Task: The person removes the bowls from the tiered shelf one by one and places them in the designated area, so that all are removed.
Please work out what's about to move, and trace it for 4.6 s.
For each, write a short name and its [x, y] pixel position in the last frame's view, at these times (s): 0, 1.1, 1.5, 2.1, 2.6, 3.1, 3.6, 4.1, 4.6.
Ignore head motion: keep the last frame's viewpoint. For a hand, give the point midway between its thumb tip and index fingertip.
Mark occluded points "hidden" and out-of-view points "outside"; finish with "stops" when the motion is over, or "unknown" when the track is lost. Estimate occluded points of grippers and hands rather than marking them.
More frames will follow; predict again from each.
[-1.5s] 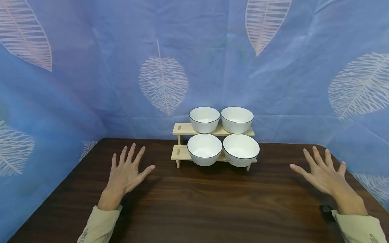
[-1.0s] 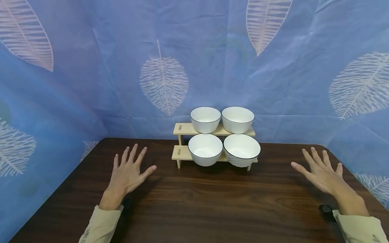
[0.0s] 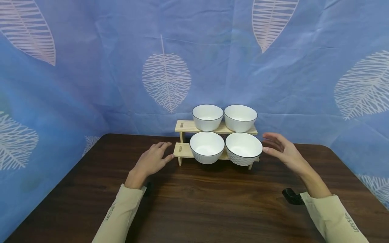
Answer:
white textured bowl with dark rim: [244, 148] [244, 148] [243, 149] [242, 149] [243, 149] [247, 153] [248, 158] [242, 168] [232, 175]
left hand: [177, 149] [187, 149] stops
right hand: [268, 141] [255, 143] [252, 144] [248, 148] [248, 148] [255, 151] [256, 157] [251, 165] [240, 172]

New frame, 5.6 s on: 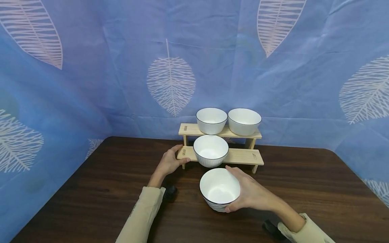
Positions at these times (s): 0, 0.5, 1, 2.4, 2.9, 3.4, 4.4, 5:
white textured bowl with dark rim: [220, 189] [212, 193] [205, 194] [193, 194] stops
right hand: [230, 185] [221, 189] [215, 191] [211, 185] [228, 169] [235, 156] [226, 153] [224, 150]

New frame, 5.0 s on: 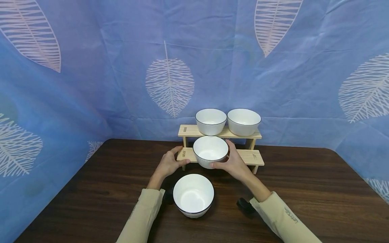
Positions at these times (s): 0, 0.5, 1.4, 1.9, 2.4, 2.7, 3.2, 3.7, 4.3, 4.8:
white bowl with dark rim: [211, 152] [210, 152] [211, 153] [212, 153] [219, 154] [224, 156] [229, 160] [231, 164] [235, 171] [237, 176]
right hand: [223, 150] [219, 149] [220, 149] [221, 150] [228, 150] [234, 153] [240, 157] [241, 162] [244, 168] [247, 172]

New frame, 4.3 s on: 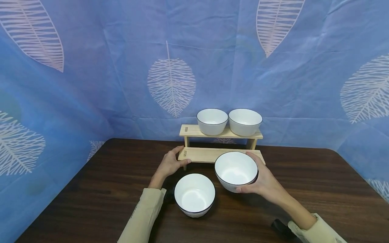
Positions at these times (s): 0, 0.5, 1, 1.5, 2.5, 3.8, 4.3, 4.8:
white bowl with dark rim: [236, 171] [238, 176] [237, 183] [237, 190] [235, 197] stops
right hand: [245, 168] [248, 172] [247, 179] [247, 184] [252, 188] [271, 136] [269, 130] [265, 126]

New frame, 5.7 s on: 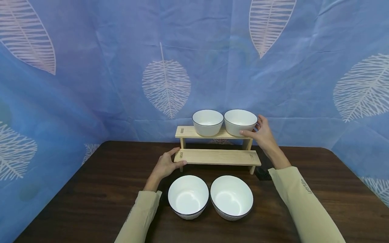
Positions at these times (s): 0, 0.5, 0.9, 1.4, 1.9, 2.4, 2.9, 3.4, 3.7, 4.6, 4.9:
off-white bowl with dark rim: [240, 123] [240, 123] [240, 123] [241, 124] [245, 127] [251, 132] [256, 134] [261, 140] [264, 144] [267, 153] [268, 157]
right hand: [255, 122] [253, 119] [252, 118] [250, 120] [255, 124] [260, 128] [265, 131] [271, 137] [276, 140] [278, 150] [280, 154]

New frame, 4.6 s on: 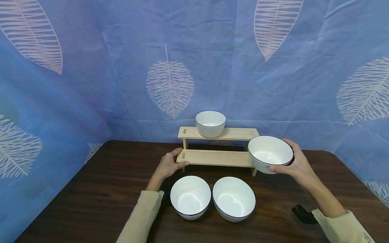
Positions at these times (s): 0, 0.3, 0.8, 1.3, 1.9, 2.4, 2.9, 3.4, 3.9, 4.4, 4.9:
off-white bowl with dark rim: [270, 155] [271, 159] [274, 162] [274, 169] [273, 177] [275, 186] [276, 192] [280, 196] [277, 201] stops
right hand: [281, 152] [283, 156] [285, 160] [285, 165] [284, 172] [286, 181] [286, 185] [292, 191] [290, 194] [285, 152] [272, 132]

